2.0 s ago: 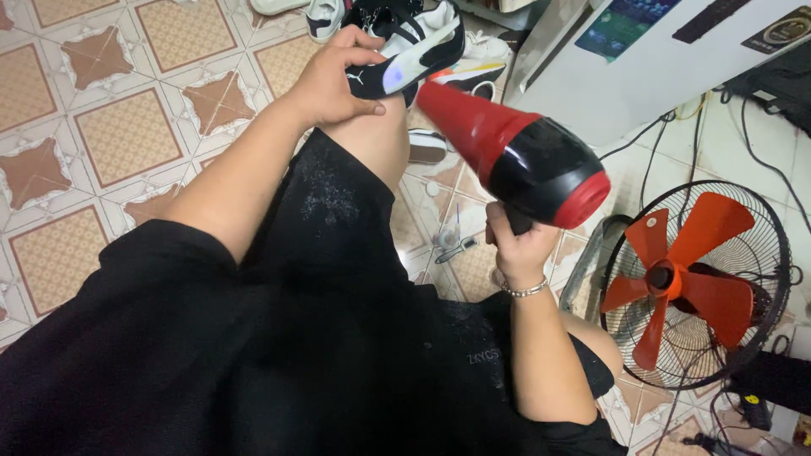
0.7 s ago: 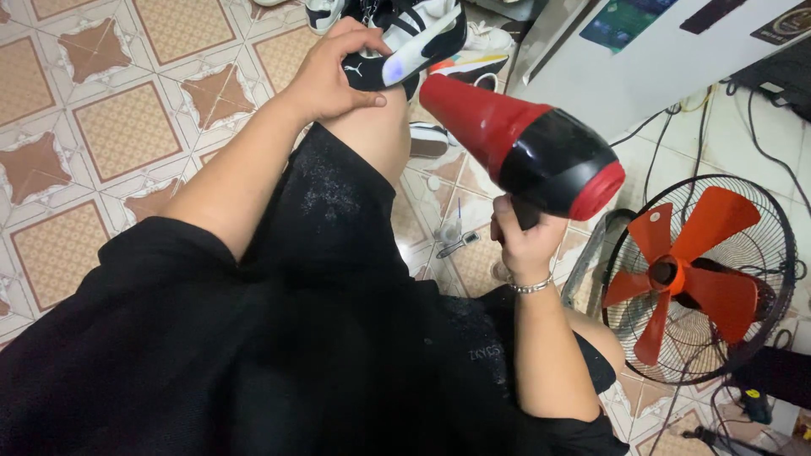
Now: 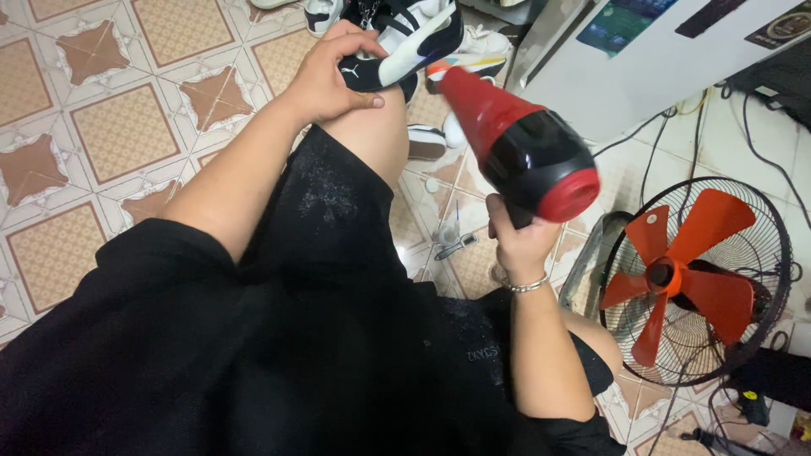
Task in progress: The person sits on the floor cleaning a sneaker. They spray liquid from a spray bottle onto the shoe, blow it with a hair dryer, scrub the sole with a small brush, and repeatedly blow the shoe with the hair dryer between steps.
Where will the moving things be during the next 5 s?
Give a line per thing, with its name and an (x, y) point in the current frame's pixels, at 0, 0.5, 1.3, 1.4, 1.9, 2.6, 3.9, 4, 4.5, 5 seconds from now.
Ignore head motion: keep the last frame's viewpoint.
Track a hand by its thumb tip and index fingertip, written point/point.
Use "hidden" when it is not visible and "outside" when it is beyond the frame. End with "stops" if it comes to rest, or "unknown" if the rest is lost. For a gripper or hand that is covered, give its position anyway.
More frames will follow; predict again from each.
red and black hair dryer: (520, 144) (523, 142) (543, 137) (548, 133) (552, 135) (542, 143) (571, 123) (578, 123) (596, 94) (461, 114)
black and white Puma sneaker: (405, 47) (405, 47) (401, 44) (399, 42) (397, 39) (403, 44) (417, 57) (417, 60) (351, 67) (370, 39)
left hand: (379, 107)/(383, 57) (379, 109)/(382, 59) (376, 104)/(376, 57) (375, 102)/(373, 53) (374, 98)/(370, 47) (378, 104)/(377, 53) (390, 117)/(394, 59) (389, 118)/(394, 62) (363, 91)/(347, 52) (390, 59)/(385, 56)
right hand: (491, 198)/(508, 183) (495, 197)/(507, 189) (512, 193)/(512, 209) (518, 193)/(516, 207) (523, 195)/(516, 213) (505, 200)/(524, 179) (526, 181)/(523, 193) (532, 179)/(528, 192) (536, 146)/(552, 155) (464, 157)/(487, 152)

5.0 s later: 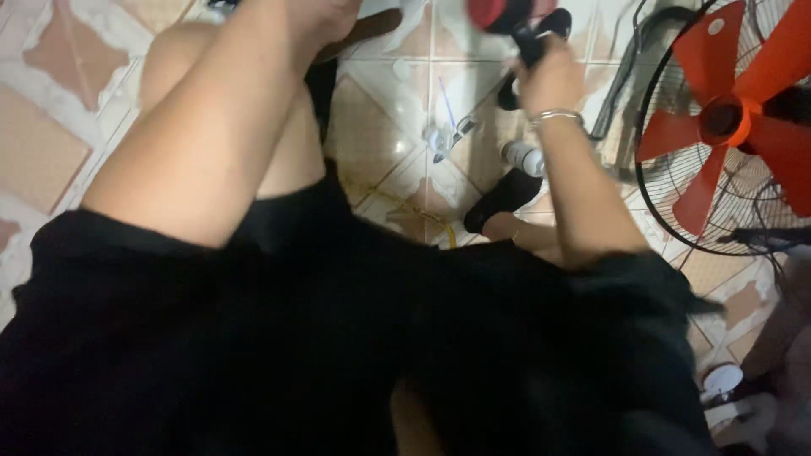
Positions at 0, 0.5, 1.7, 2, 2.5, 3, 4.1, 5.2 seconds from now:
red and black hair dryer: (509, 15) (455, 17) hidden hidden (516, 106) stops
black and white Puma sneaker: outside outside (601, 55) (570, 60) (590, 57) (603, 34) (599, 37) (595, 41)
black and white Puma sneaker: (514, 84) (514, 84) (630, 114) (606, 105) (630, 104) (655, 88) (679, 90) (696, 95)
left hand: outside outside (540, 130)/(581, 56) (528, 141)/(568, 52) (537, 158)/(576, 61) (546, 151)/(582, 44) (554, 148)/(602, 32) (553, 149)/(607, 31)
right hand: (506, 62)/(539, 47) (477, 66)/(491, 62) (766, 102)/(720, 102) (716, 69)/(686, 79) (747, 56)/(707, 53) (695, 63)/(660, 71) (610, 108)/(699, 36) (606, 117)/(697, 42)

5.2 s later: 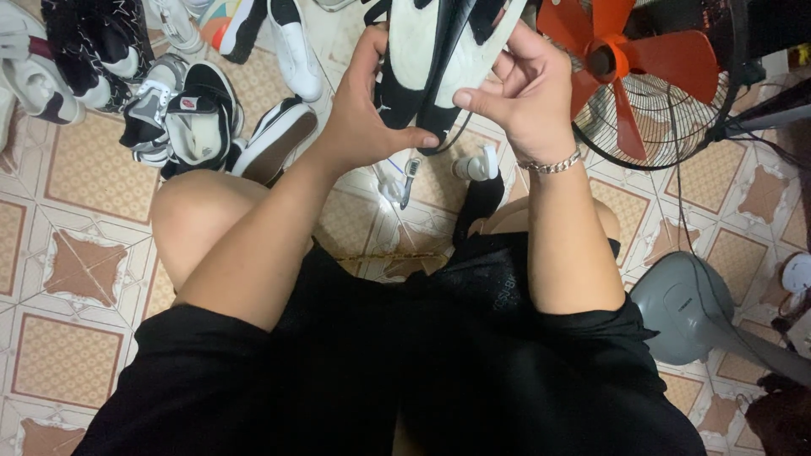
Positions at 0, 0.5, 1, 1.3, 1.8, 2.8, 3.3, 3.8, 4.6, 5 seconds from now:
black and white Puma sneaker: (411, 57) (413, 50) (414, 46) (417, 46) (418, 48) (374, 75) (363, 91) (317, 102) (336, 26) outside
black and white Puma sneaker: (466, 66) (474, 57) (478, 49) (478, 51) (472, 56) (480, 151) (454, 129) (406, 111) stops
white spray bottle with purple label: (392, 187) (392, 187) (392, 187) (392, 187) (392, 187) (392, 187) (392, 187) (392, 187) (583, 22) (471, 151)
left hand: (440, 143)/(413, 46) (440, 141)/(416, 40) (439, 142)/(413, 44) (440, 142)/(415, 47) (442, 143)/(416, 54) (347, 120)/(358, 74) (358, 125)/(349, 71) (354, 103)/(325, 84) (367, 104)/(326, 61) (379, 122)/(342, 69)
right hand: (457, 99)/(477, 13) (480, 65)/(485, 21) (496, 46)/(488, 16) (488, 60)/(488, 23) (478, 70)/(485, 22) (490, 126)/(467, 110) (463, 120)/(447, 104) (421, 159)/(400, 136) outside (536, 67)/(473, 94)

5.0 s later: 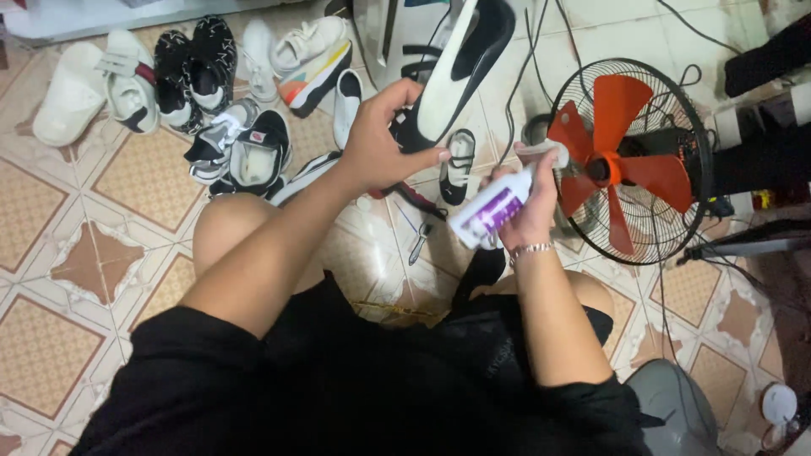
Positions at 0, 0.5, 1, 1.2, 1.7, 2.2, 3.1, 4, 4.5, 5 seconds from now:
black and white Puma sneaker: (456, 73) (462, 70) (463, 84) (462, 91) (463, 97) (471, 106) (478, 114) (461, 115) (452, 114) (433, 115)
white spray bottle with purple label: (501, 203) (536, 178) (492, 193) (486, 197) (481, 196) (484, 191) (496, 181) (489, 188) (487, 192) (497, 182)
left hand: (444, 156)/(428, 115) (460, 135)/(445, 93) (457, 141)/(442, 99) (453, 144)/(443, 99) (452, 144)/(443, 98) (454, 156)/(447, 110) (448, 162)/(455, 130) (450, 150)/(446, 114) (453, 150)/(439, 115) (452, 148)/(435, 109)
right hand: (556, 153)/(505, 165) (593, 149)/(561, 139) (495, 167)/(497, 139) (476, 179)/(480, 149) (469, 179)/(475, 163) (475, 173)/(481, 150) (496, 157)/(504, 138) (484, 170)/(489, 141) (478, 168)/(483, 150) (490, 155)/(494, 154)

